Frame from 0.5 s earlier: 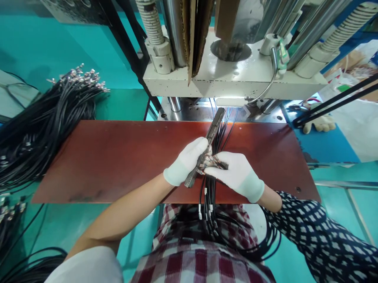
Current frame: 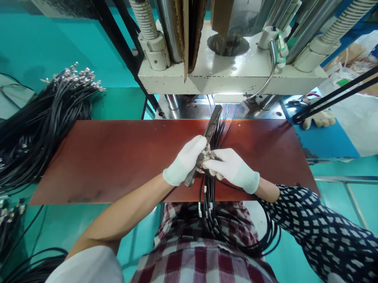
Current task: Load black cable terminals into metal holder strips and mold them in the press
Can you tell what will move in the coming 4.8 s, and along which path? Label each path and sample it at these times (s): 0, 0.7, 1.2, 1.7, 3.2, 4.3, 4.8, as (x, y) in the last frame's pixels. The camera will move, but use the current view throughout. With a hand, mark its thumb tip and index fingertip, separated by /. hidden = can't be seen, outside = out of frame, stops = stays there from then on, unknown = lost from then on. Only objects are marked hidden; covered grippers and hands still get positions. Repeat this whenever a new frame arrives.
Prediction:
metal holder strip: (206, 141) (206, 139) (209, 140) (208, 137) (213, 142) (220, 145) (218, 146)
bunch of black cables with metal terminals: (265, 241) (267, 243) (267, 241) (267, 241) (271, 239) (274, 243) (275, 241)
left hand: (206, 137)/(206, 152) (208, 137)/(207, 151) (207, 138)/(208, 153) (209, 140)/(204, 152) (212, 142)/(207, 155) (219, 154)/(207, 160) (215, 150)/(214, 160)
right hand: (204, 163)/(212, 173) (212, 160)/(212, 165) (207, 160)/(217, 167) (208, 157)/(214, 164) (223, 159)/(221, 162) (219, 158)/(226, 162) (227, 149)/(231, 160)

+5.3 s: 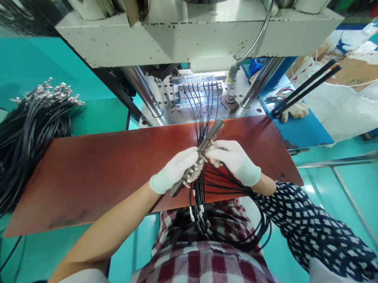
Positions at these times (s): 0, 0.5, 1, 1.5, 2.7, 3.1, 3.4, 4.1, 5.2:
bunch of black cables with metal terminals: (258, 234) (258, 233) (263, 231) (265, 233) (264, 225) (266, 228) (266, 228) (260, 230) (250, 236)
left hand: (198, 153)/(203, 161) (201, 155)/(196, 165) (198, 154)/(200, 164) (201, 156)/(194, 165) (203, 158)/(193, 165) (204, 159)/(195, 167) (203, 157)/(194, 166) stops
right hand: (207, 153)/(213, 160) (210, 150)/(211, 156) (216, 148)/(216, 154) (218, 145)/(216, 154) (218, 147)/(223, 154) (219, 147)/(224, 155) (221, 147)/(219, 152) (222, 149)/(222, 147) (212, 158)/(215, 157)

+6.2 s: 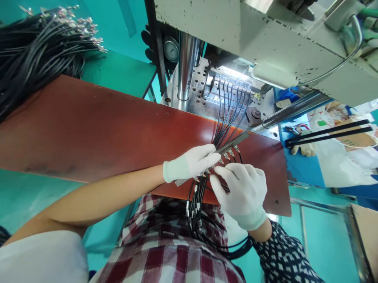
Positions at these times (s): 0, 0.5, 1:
bunch of black cables with metal terminals: (238, 252) (235, 251) (229, 249)
right hand: (214, 170)/(217, 170) (209, 173)/(211, 174) (202, 179)/(204, 180)

